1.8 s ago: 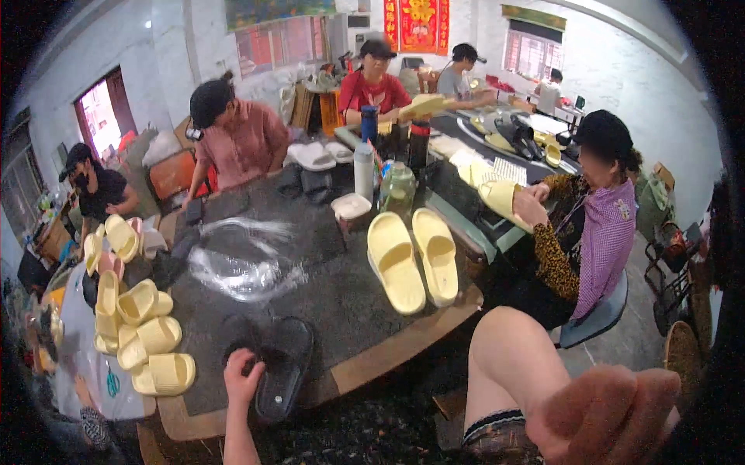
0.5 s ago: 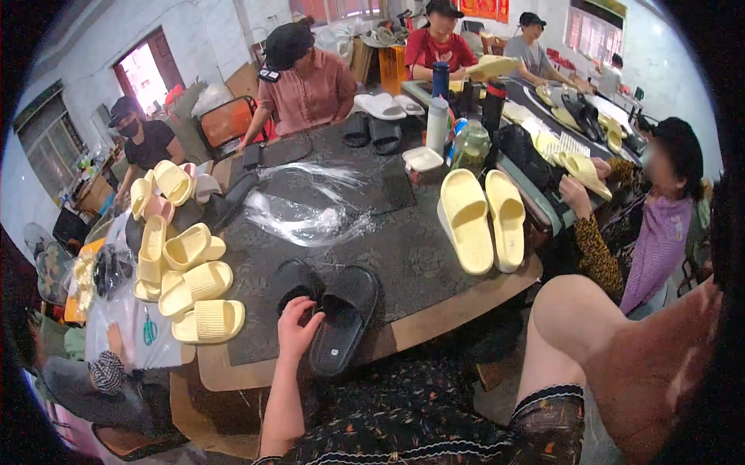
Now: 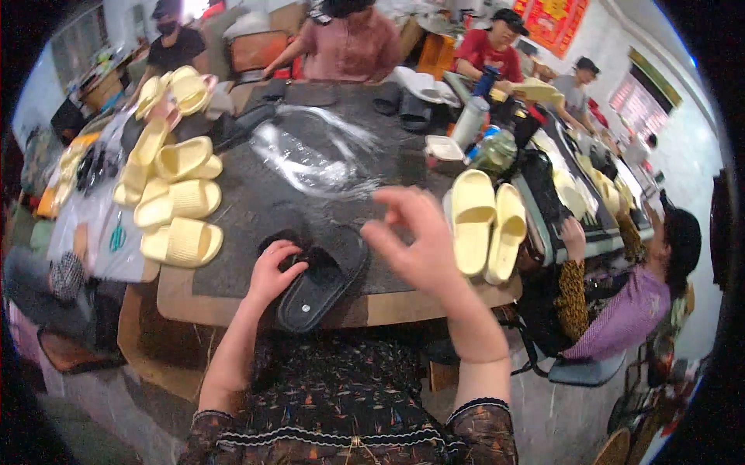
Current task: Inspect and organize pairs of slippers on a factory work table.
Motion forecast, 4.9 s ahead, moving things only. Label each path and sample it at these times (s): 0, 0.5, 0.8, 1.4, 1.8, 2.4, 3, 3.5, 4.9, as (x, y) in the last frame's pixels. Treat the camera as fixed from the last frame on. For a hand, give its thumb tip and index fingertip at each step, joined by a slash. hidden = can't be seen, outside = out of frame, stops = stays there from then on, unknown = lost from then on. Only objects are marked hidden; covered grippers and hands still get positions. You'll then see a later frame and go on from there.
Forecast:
black slipper: (322, 278) (346, 273) (339, 272) (339, 283) stops
black slipper: (277, 244) (284, 269) (296, 287) stops
thin clear plastic tie: hidden hidden hidden (329, 205) (321, 212) (324, 213) (323, 214) stops
left hand: (303, 266)/(296, 251) (299, 241)/(291, 222) (313, 225)/(314, 214) (316, 208)/(313, 204) (316, 214)/(315, 212) (317, 216)/(315, 214) stops
right hand: (368, 233)/(381, 196) (367, 262)/(354, 241) (361, 260)/(349, 239) (340, 215)/(347, 202) (327, 213)/(327, 214) (331, 213)/(331, 213) (329, 211)/(329, 212) (321, 219)/(322, 219) (323, 217)/(323, 218)

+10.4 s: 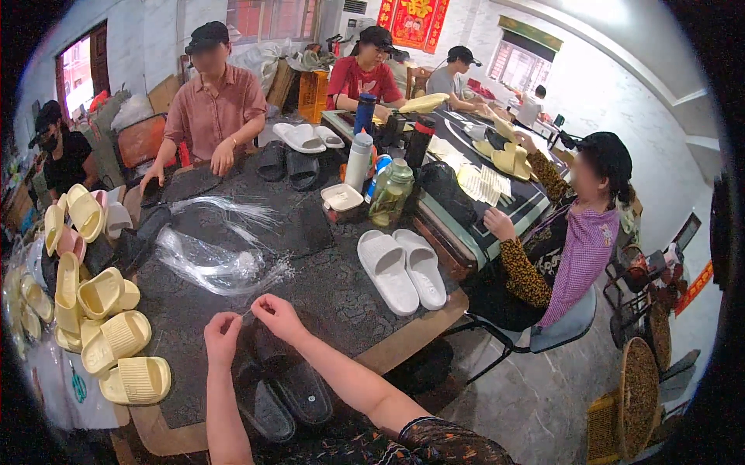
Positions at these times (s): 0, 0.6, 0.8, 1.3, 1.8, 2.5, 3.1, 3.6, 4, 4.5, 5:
thin clear plastic tie: (247, 312) (247, 313) (247, 315) (246, 314) (244, 317) (244, 315) (247, 317) (262, 308) (257, 311) (248, 318) (245, 317)
left hand: (240, 321)/(238, 321) (241, 322)/(239, 321) (241, 321)/(239, 321) (241, 322)/(239, 321) (240, 321)/(238, 321) (239, 322)/(237, 321) (242, 320)/(240, 319) (253, 315)/(250, 311) (254, 316)/(250, 313) (244, 323)/(242, 321) (242, 321)/(240, 320)

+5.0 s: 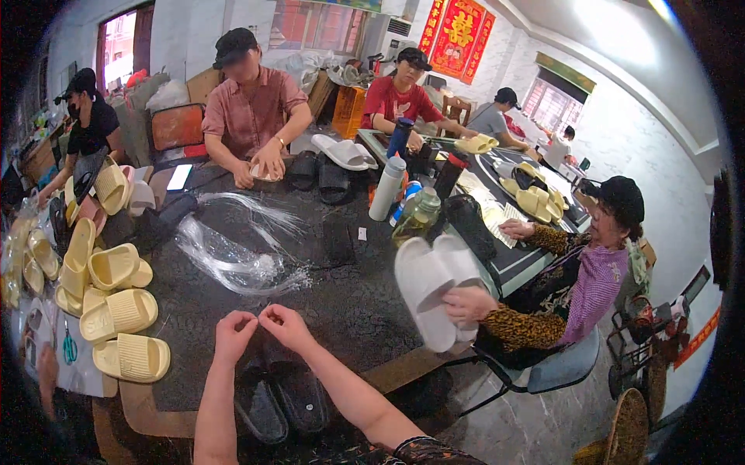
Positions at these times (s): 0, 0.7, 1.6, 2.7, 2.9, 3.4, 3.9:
black slipper: (298, 386) (298, 386) (290, 370) (428, 308) (436, 299) (437, 308) (437, 308)
black slipper: (257, 395) (257, 395) (257, 389) (398, 318) (406, 311) stops
yellow ribbed slipper: (132, 358) (132, 358) (132, 358) (161, 355) (216, 379) (297, 376) (297, 372)
yellow ribbed slipper: (119, 315) (119, 315) (119, 315) (136, 318) (179, 347) (249, 378) (251, 382)
left hand: (254, 321)/(251, 320) (253, 315)/(251, 313) (235, 292)/(242, 294) (146, 351)/(131, 326) (196, 362)/(180, 347) (275, 393)/(261, 368) (259, 331)/(256, 325)
right hand: (264, 315)/(265, 315) (267, 309)/(267, 310) (277, 377)/(299, 364) (413, 307)/(425, 304) (423, 304)/(442, 291) (307, 366)/(309, 331) (313, 356)/(305, 333)

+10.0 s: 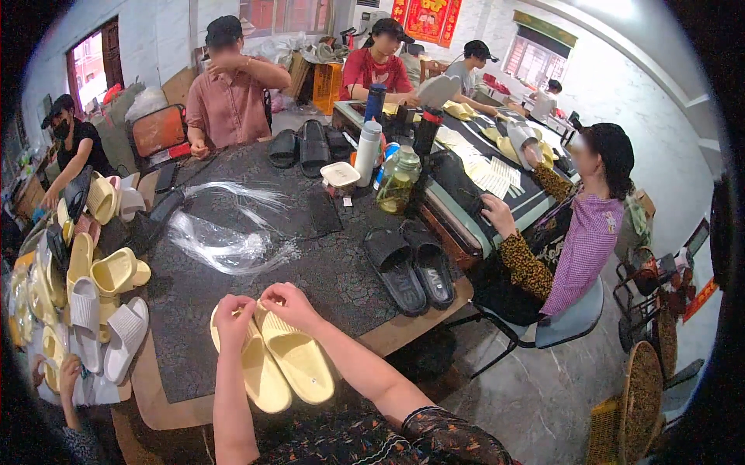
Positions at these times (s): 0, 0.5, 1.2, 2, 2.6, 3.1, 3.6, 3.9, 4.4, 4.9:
yellow ribbed slipper: (294, 352) (294, 352) (294, 352) (294, 352) (294, 346) (293, 345) (358, 332) (403, 309) (397, 283) (397, 283)
yellow ribbed slipper: (256, 357) (256, 357) (256, 357) (256, 357) (252, 355) (249, 355) (316, 347) (365, 320) (366, 290) (366, 290)
light gray ribbed slipper: (126, 338) (126, 338) (126, 338) (126, 338) (126, 338) (130, 331) (176, 368) (224, 378) (279, 352) (267, 356)
light gray ribbed slipper: (85, 322) (85, 322) (85, 322) (85, 322) (85, 322) (87, 324) (139, 349) (170, 358) (201, 340) (196, 349)
left hand: (252, 305)/(249, 305) (250, 304)/(247, 303) (257, 307)/(254, 305) (246, 294)/(244, 293) (206, 301)/(192, 288) (125, 338)/(107, 317) (162, 367)/(135, 337) (208, 382)/(195, 349) (256, 355)/(230, 323) (213, 345)/(190, 322)
right hand: (265, 303)/(267, 301) (266, 301)/(268, 299) (265, 304)/(267, 300) (282, 311)/(285, 306) (269, 350)/(289, 348) (265, 355)/(288, 354) (335, 345)/(356, 343) (386, 315)/(404, 314) (413, 285)/(416, 247) (589, 282)/(610, 262)

